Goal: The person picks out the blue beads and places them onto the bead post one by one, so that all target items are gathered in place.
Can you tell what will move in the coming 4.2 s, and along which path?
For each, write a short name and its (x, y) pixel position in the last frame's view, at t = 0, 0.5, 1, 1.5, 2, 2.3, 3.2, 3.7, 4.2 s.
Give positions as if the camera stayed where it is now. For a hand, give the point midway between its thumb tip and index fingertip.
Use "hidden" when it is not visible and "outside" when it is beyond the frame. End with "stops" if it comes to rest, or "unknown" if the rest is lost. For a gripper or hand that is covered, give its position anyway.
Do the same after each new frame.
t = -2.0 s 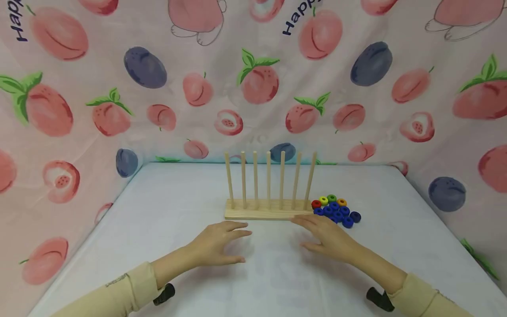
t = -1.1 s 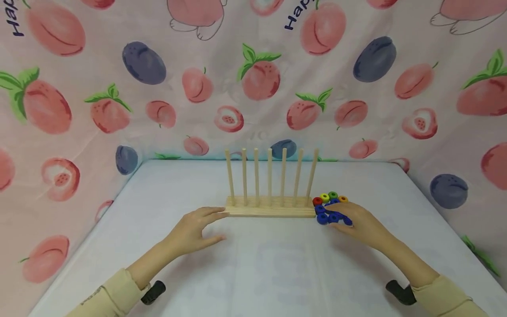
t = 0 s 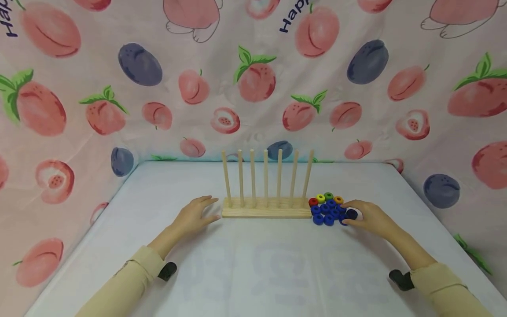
blue ring bead: (343, 220) (343, 220) (343, 219) (343, 219) (345, 216) (343, 214) (326, 206) (309, 208) (290, 204)
left hand: (221, 208) (226, 207) (230, 207) stops
right hand: (343, 214) (344, 217) (346, 218) (344, 221) (346, 218) (342, 216) (325, 206) (310, 208) (291, 204)

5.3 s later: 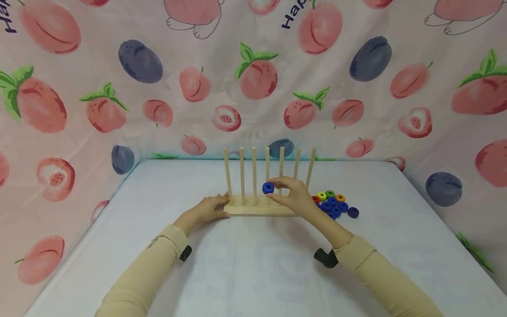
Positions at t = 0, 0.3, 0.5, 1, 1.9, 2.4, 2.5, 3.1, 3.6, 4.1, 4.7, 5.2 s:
blue ring bead: (268, 188) (266, 185) (262, 182) (252, 176) (245, 162) (244, 149) (243, 147) (242, 143) (242, 144) (243, 202) stops
right hand: (269, 189) (267, 185) (262, 183) (252, 177) (245, 163) (244, 150) (244, 148) stops

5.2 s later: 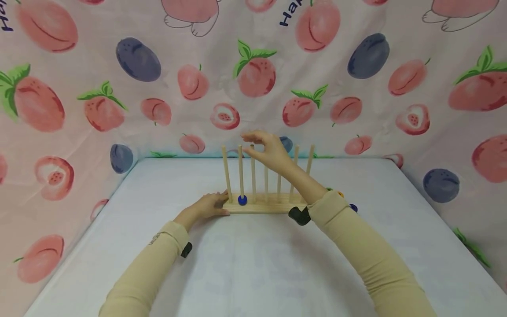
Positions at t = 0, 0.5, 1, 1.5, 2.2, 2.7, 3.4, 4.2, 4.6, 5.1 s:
right hand: (244, 143) (251, 149) (265, 165) (277, 174) (298, 182) (310, 188) (331, 191) (344, 195) (348, 196) (346, 204)

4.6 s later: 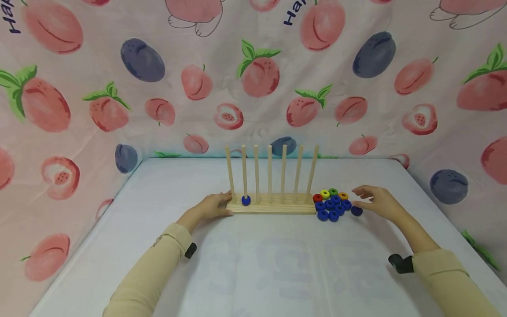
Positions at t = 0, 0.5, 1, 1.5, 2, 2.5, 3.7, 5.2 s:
blue ring bead: (346, 205) (346, 205) (346, 205) (345, 204) (347, 199) (344, 197) (314, 195) (278, 185)
right hand: (353, 197) (350, 205) (348, 205) (348, 206) (348, 201) (345, 199) (316, 196) (282, 187)

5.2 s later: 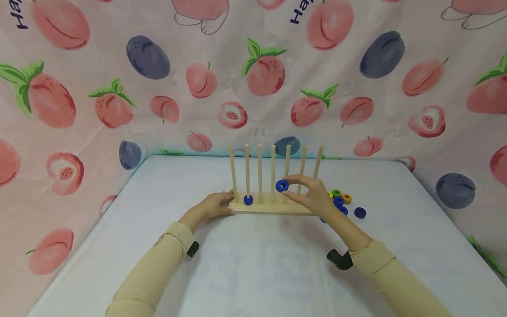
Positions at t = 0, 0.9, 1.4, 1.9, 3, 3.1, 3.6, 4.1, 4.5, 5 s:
blue ring bead: (282, 186) (264, 175) (261, 169) (258, 162) (250, 151) (249, 150) (248, 145) (247, 141) stops
right hand: (285, 187) (266, 176) (264, 171) (260, 165) (252, 153) (251, 151) (250, 146) (249, 142) stops

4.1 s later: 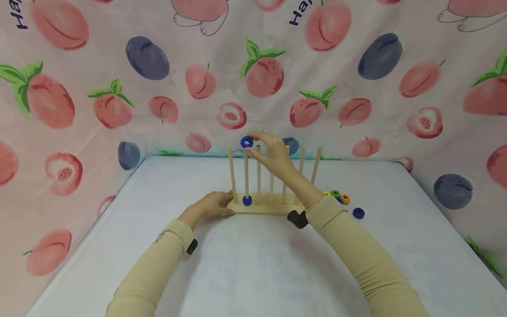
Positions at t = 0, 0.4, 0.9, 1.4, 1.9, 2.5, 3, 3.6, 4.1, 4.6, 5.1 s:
blue ring bead: (246, 142) (246, 141) (246, 141) (246, 143) (247, 195) stops
right hand: (248, 143) (246, 141) (246, 142) (246, 143) (245, 144) (248, 142) (246, 141) (252, 142) (265, 148) (277, 154) (300, 168)

